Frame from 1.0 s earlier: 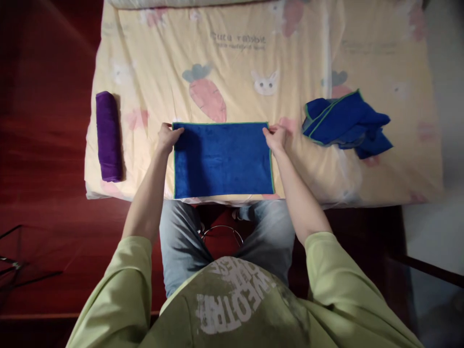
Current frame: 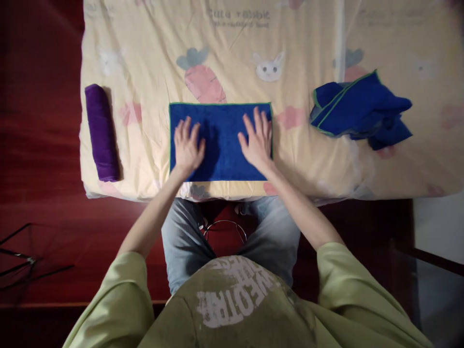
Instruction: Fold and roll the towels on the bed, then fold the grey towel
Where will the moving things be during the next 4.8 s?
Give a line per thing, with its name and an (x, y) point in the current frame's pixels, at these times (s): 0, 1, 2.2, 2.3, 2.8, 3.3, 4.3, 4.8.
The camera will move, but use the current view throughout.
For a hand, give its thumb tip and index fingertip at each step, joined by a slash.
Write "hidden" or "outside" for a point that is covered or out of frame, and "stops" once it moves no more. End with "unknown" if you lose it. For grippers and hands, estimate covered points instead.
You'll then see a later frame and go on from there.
blue towel with green trim: (221, 142) (221, 142) (221, 138) (220, 137) (220, 136) (222, 134) (223, 154) (223, 150)

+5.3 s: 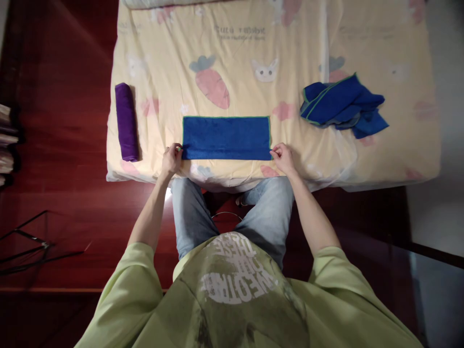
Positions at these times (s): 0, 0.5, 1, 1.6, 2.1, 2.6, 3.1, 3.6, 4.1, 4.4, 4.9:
blue towel with green trim: (226, 138) (226, 138) (226, 138) (227, 148) (227, 143) (226, 143) (226, 140) (226, 156) (225, 152) stops
left hand: (180, 151)/(182, 148) (184, 154)/(188, 150) (185, 160)/(191, 152) (181, 167)/(188, 163) (181, 151)/(182, 146) (183, 153)/(187, 149) (185, 156)/(192, 148) (182, 167)/(189, 162) (179, 154)/(182, 150) (183, 155)/(187, 151) (183, 157)/(191, 150)
right hand: (269, 151)/(272, 151) (269, 153)/(266, 153) (267, 159)/(262, 151) (273, 164)/(264, 161) (269, 149)/(272, 146) (269, 152)/(265, 150) (268, 155)/(260, 148) (270, 165)/(261, 161) (265, 153)/(267, 149) (265, 156)/(262, 150) (267, 159)/(259, 152)

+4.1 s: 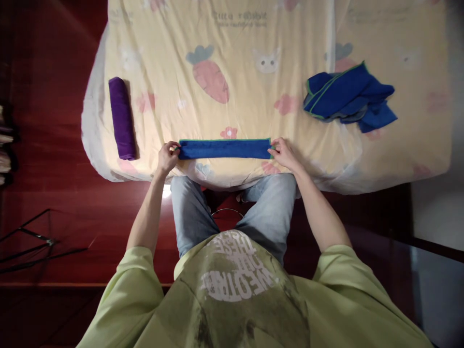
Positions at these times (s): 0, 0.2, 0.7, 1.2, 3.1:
blue towel with green trim: (225, 149) (224, 149) (225, 148) (225, 139) (102, 121)
left hand: (178, 151)/(180, 147) (181, 153)/(186, 148) (181, 155)/(189, 147) (183, 138)/(181, 135) (128, 159)/(129, 158)
right hand: (266, 149)/(268, 145) (266, 153)/(263, 146) (269, 155)/(260, 149) (263, 140)/(265, 138) (106, 72)/(110, 66)

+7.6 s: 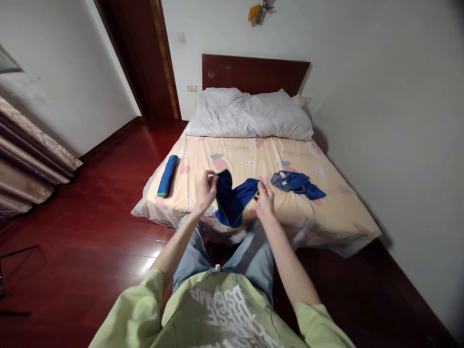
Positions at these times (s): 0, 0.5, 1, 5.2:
blue towel with green trim: (234, 199) (239, 187) (240, 189) (225, 196)
left hand: (216, 174)/(216, 177) (177, 162)/(176, 157) (175, 170)/(181, 170) unknown
right hand: (261, 182)/(259, 185) (311, 176)/(314, 176) unknown

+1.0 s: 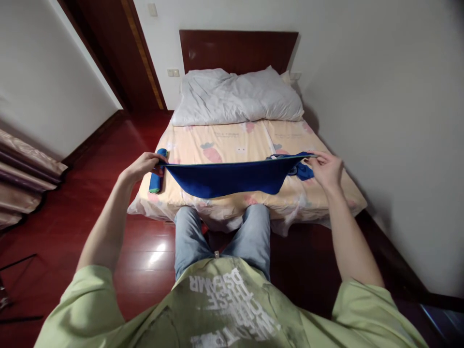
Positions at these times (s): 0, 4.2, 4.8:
blue towel with green trim: (229, 178) (218, 186) (222, 183)

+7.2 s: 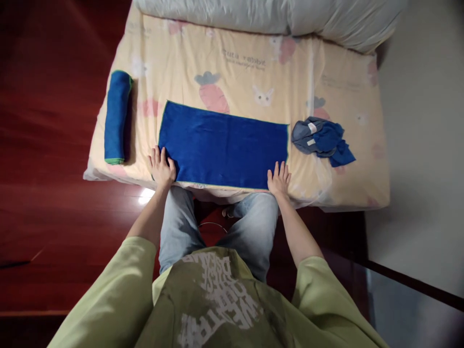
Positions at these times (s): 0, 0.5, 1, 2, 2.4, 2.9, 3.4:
blue towel with green trim: (225, 149) (225, 149) (225, 149) (221, 144) (226, 143) (218, 155) (231, 152)
left hand: (170, 158)/(164, 147) (222, 201)/(228, 182) (227, 202)/(230, 189) (230, 179)/(226, 181) (221, 179)/(217, 181) (138, 148)/(125, 148) outside
right hand: (270, 172)/(277, 163) (233, 155)/(231, 142) (231, 136)/(229, 131) (224, 119)/(232, 115) (233, 101)/(240, 100) (300, 106)/(305, 93) (431, 100)/outside

